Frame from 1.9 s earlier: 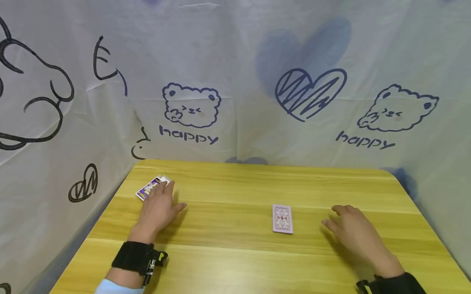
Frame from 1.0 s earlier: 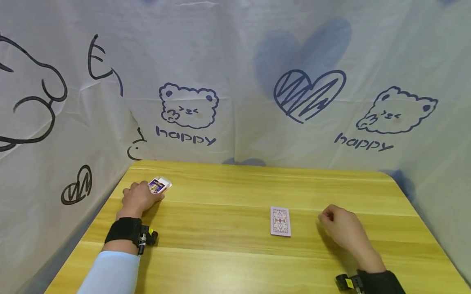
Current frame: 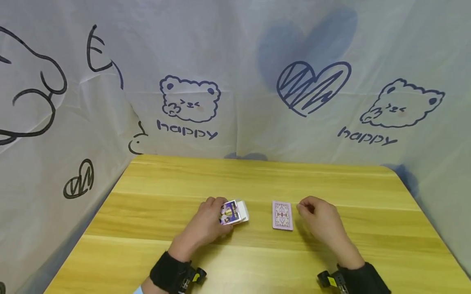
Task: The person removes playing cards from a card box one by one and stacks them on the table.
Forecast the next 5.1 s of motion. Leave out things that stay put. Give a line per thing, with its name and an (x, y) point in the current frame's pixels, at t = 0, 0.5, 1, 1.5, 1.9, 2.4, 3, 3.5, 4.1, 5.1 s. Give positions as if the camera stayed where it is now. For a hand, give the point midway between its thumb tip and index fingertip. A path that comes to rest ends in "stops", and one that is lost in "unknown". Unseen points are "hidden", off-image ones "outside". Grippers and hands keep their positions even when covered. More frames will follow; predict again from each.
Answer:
purple and white card box: (231, 212) (250, 226) (251, 228) (252, 226) (253, 228) (248, 223) (246, 221) (244, 217) (247, 223) (246, 223)
pink-backed playing card: hidden hidden hidden (266, 226) (267, 226) (262, 218) (265, 210) (293, 213) (287, 214) (285, 215)
left hand: (227, 210) (247, 223) (248, 225) (249, 224) (250, 226) (246, 221) (242, 218) (240, 217) (241, 222) (242, 224)
right hand: (293, 204) (261, 219) (261, 225) (262, 224) (262, 226) (262, 223) (276, 206) (293, 197) (285, 199) (283, 200)

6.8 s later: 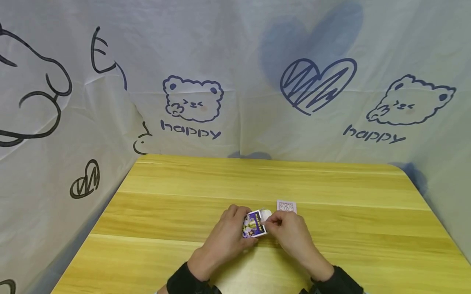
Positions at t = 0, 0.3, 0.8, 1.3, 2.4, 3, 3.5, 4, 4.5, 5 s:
pink-backed playing card: hidden hidden (263, 217) (258, 212) (292, 212) (289, 214) (288, 215) (288, 215) (286, 208) (286, 208)
right hand: (262, 222) (264, 225) (264, 221) (266, 215) (295, 198) (287, 198) (288, 200) (288, 199) (269, 208) (260, 221)

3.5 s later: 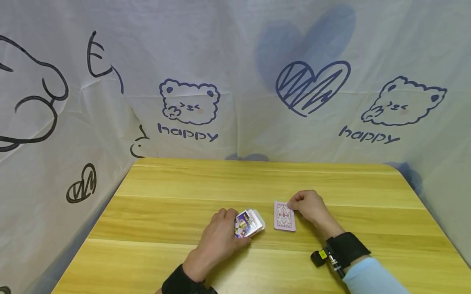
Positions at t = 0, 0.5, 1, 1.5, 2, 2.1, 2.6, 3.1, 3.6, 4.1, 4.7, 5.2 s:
pink-backed playing card: hidden hidden hidden hidden hidden hidden (263, 225) (261, 219) (258, 215) (277, 204) (288, 215) (285, 215)
right hand: (285, 201) (286, 200) (267, 209) (258, 222) (260, 226) (260, 227) (261, 227) (266, 216) (265, 213) (285, 193) (289, 199) (285, 200)

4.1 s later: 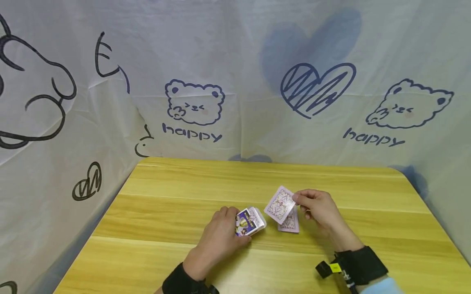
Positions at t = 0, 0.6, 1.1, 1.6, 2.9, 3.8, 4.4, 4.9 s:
purple and white card box: (247, 222) (249, 223) (249, 224) (249, 225) (249, 226) (250, 226) (254, 228) (256, 231)
pink-backed playing card: (280, 204) (293, 216) (290, 217) (290, 217) (291, 217) (287, 213) stops
left hand: (242, 223) (243, 224) (244, 224) (244, 224) (245, 225) (246, 226) (249, 227) (252, 229)
right hand: (288, 195) (292, 200) (288, 202) (289, 201) (286, 201) (284, 201) (261, 222) (264, 229)

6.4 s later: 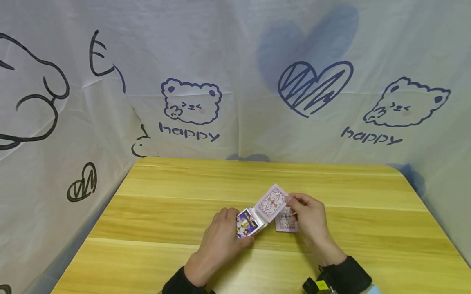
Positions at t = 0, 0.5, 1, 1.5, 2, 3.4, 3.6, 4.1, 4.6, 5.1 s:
pink-backed playing card: (272, 203) (292, 212) (289, 216) (287, 217) (287, 216) (287, 211) stops
right hand: (283, 194) (294, 197) (287, 200) (286, 201) (287, 202) (267, 213) (263, 216) (261, 223) (263, 228) (265, 220)

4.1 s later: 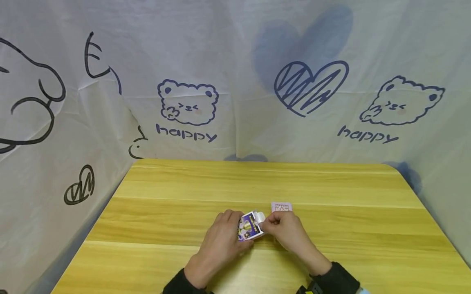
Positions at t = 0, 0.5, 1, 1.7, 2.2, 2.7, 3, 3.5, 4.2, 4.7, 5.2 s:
pink-backed playing card: hidden hidden (260, 220) (258, 215) (267, 203) (287, 210) (286, 214) (283, 215) (283, 216) (282, 212) (282, 212)
right hand: (259, 223) (261, 228) (263, 220) (263, 217) (278, 197) (289, 194) (286, 198) (283, 201) (284, 203) (282, 198) (259, 219)

